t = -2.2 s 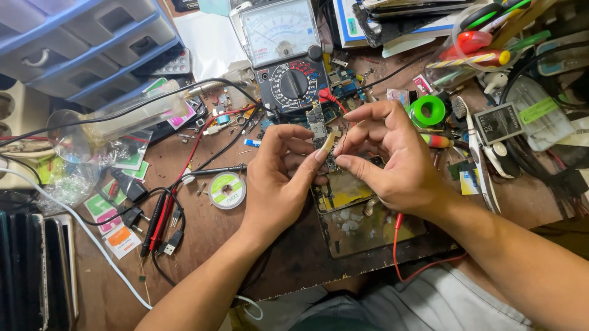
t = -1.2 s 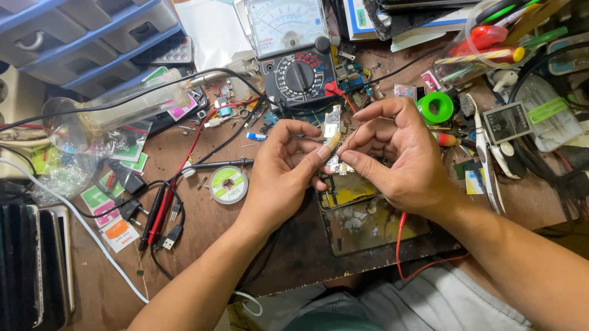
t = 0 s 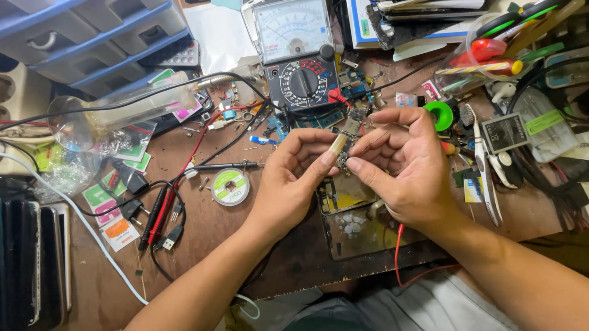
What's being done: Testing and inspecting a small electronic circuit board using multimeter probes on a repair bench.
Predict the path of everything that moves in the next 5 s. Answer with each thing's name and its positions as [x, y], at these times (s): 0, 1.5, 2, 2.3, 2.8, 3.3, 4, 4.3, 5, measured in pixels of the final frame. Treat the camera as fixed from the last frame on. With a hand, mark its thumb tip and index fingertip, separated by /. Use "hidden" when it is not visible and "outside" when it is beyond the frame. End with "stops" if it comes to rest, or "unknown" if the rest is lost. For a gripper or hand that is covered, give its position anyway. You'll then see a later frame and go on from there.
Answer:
small phone circuit board: [348, 140] [342, 159] [342, 159] [341, 161] [344, 159] [351, 149] [357, 148] stops
left hand: [333, 156]/[332, 141] [334, 156]/[337, 151] stops
right hand: [349, 163]/[378, 123] [347, 172]/[371, 133] [346, 173]/[373, 135] [346, 173]/[369, 134] [349, 174]/[368, 138] [352, 167]/[381, 128] [360, 157]/[390, 118] [365, 155]/[394, 117] [369, 157]/[397, 121]

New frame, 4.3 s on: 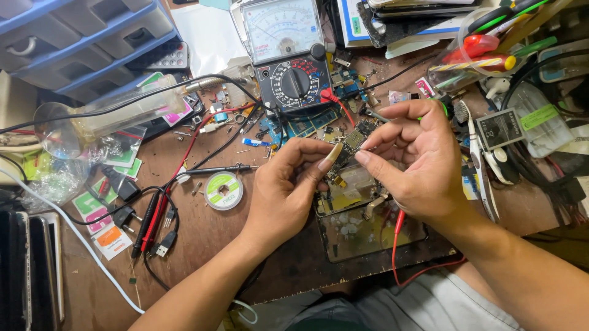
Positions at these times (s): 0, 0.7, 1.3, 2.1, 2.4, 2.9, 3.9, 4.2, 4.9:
small phone circuit board: [351, 148] [349, 148] [350, 149] [352, 151] [351, 153] [351, 156] [339, 167] stops
red multimeter probe with lead: [400, 219] [401, 220] [402, 219] [403, 221] [405, 218] [402, 222] [393, 232] [394, 231] [398, 228]
left hand: [328, 161]/[331, 156] [326, 158]/[331, 154] [327, 162]/[331, 156] [330, 161]/[332, 158] [327, 162]/[330, 159] [333, 164]/[334, 157] [346, 182]/[337, 170] [345, 181]/[336, 169] [344, 180]/[334, 165]
right hand: [358, 155]/[386, 116] [362, 157]/[390, 120] [363, 153]/[393, 116] [368, 149]/[400, 114] [371, 146]/[402, 113] [367, 152]/[399, 119] [354, 169]/[375, 137] [353, 171]/[371, 136] [354, 165]/[376, 131]

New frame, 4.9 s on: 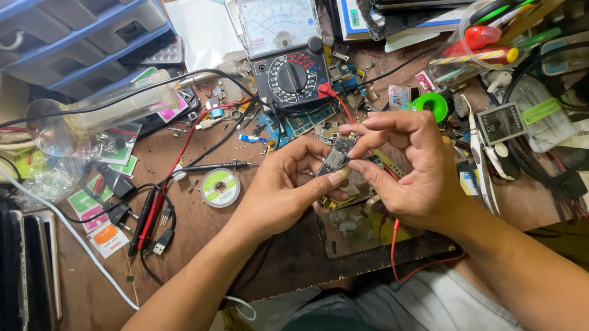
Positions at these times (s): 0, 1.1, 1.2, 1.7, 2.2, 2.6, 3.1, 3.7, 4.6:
small phone circuit board: [334, 163] [326, 154] [322, 151] [308, 139] [311, 138] [318, 145] [298, 137] [292, 143] [325, 161]
red multimeter probe with lead: [397, 225] [397, 225] [398, 225] [388, 207] [383, 198] [390, 200] [383, 205] [380, 213] [383, 217]
left hand: [342, 177]/[331, 162] [336, 167]/[325, 156] [332, 164]/[314, 157] [311, 152]/[299, 147] [313, 150]/[304, 140] [324, 160]/[310, 148] [310, 147]/[310, 137] [299, 148]/[288, 129] [304, 161]/[303, 150]
right hand: [352, 161]/[374, 126] [352, 151]/[348, 144] [353, 147]/[347, 144] [338, 135]/[333, 130] [331, 134]/[330, 129] [335, 134]/[336, 135] [333, 141]/[332, 139] [331, 146]/[323, 144] [335, 158]/[332, 163]

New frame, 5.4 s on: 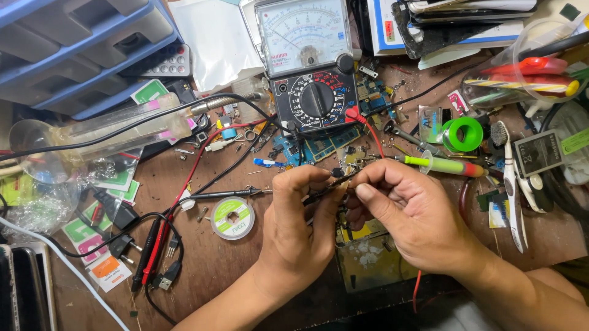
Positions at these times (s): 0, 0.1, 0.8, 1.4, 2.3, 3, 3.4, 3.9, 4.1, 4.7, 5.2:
small phone circuit board: [329, 187] [328, 187] [329, 181] [324, 178] [319, 173] [325, 175] [342, 181] [353, 174] [357, 173] stops
red multimeter probe with lead: [419, 275] [420, 276] [420, 282] [417, 287] [424, 289] [422, 289] [424, 271] [426, 265] stops
left hand: [335, 197]/[319, 177] [335, 196]/[317, 173] [336, 192]/[319, 174] [333, 187]/[313, 175] [331, 184]/[309, 170] [336, 187]/[313, 172] [339, 185]/[343, 169] [347, 196]/[347, 158] [351, 200]/[354, 159] stops
right hand: [361, 192]/[353, 193] [360, 192]/[353, 190] [362, 191]/[354, 192] [363, 195]/[357, 192] [350, 201]/[357, 191] [352, 198]/[357, 192] [360, 184]/[366, 175] [368, 178]/[372, 175] [370, 178]/[375, 168] [370, 174]/[378, 172] [376, 175]/[388, 176]

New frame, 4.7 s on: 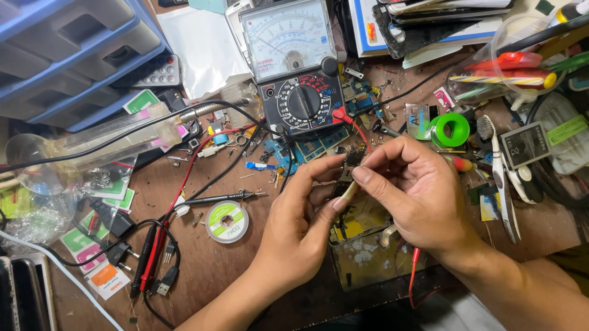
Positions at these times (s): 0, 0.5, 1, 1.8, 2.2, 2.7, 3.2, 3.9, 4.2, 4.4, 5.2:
small phone circuit board: [348, 175] [346, 174] [347, 172] [353, 174] [356, 176] [356, 178] [355, 177] [355, 175] [356, 177] [357, 177] [351, 191]
red multimeter probe with lead: [416, 255] [416, 258] [420, 257] [426, 273] [428, 265] [428, 272] [427, 267] [426, 263] [425, 261] [424, 260] [421, 280]
left hand: [340, 199]/[341, 162] [343, 201]/[340, 160] [336, 192]/[338, 159] [347, 202]/[344, 169] [350, 205]/[350, 170] [348, 202]/[344, 167] [347, 202]/[347, 170] [347, 201]/[347, 171] [346, 202]/[346, 170] [348, 204]/[350, 170] [341, 197]/[336, 164]
right hand: [358, 172]/[366, 170] [363, 173]/[374, 173] [362, 172]/[362, 165] [357, 189]/[371, 173] [365, 175]/[368, 174] [377, 178]/[378, 177] [368, 186]/[367, 178] [370, 185]/[374, 173] [368, 186]/[373, 168] [368, 183]/[371, 174] [369, 192]/[395, 164]

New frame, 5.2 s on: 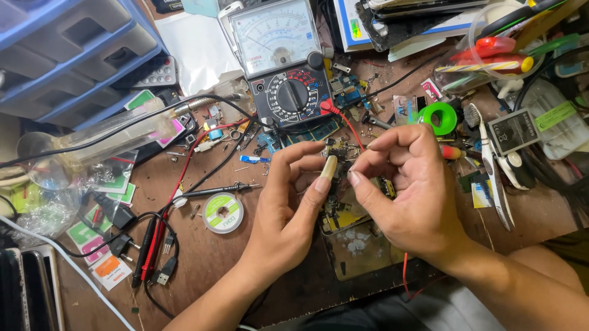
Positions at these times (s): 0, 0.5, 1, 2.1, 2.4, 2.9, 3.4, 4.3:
small phone circuit board: [337, 175] [341, 171] [338, 170] [339, 182] [340, 166] [341, 165] [343, 162] [346, 163]
red multimeter probe with lead: [406, 258] [405, 274] [403, 277] [403, 259] [406, 251] [406, 247] [407, 246] [408, 240]
left hand: [325, 180]/[321, 149] [336, 185]/[333, 185] [328, 181]/[327, 187] [328, 184]/[322, 168] [331, 187]/[323, 156] [329, 183]/[332, 144] [331, 184]/[336, 146] [336, 190]/[337, 144]
right hand: [355, 177]/[378, 148] [349, 193]/[370, 164] [340, 189]/[359, 175] [353, 172]/[354, 176] [356, 166]/[357, 166] [354, 162]/[355, 162] [356, 163]/[357, 163] [357, 165]/[360, 160]

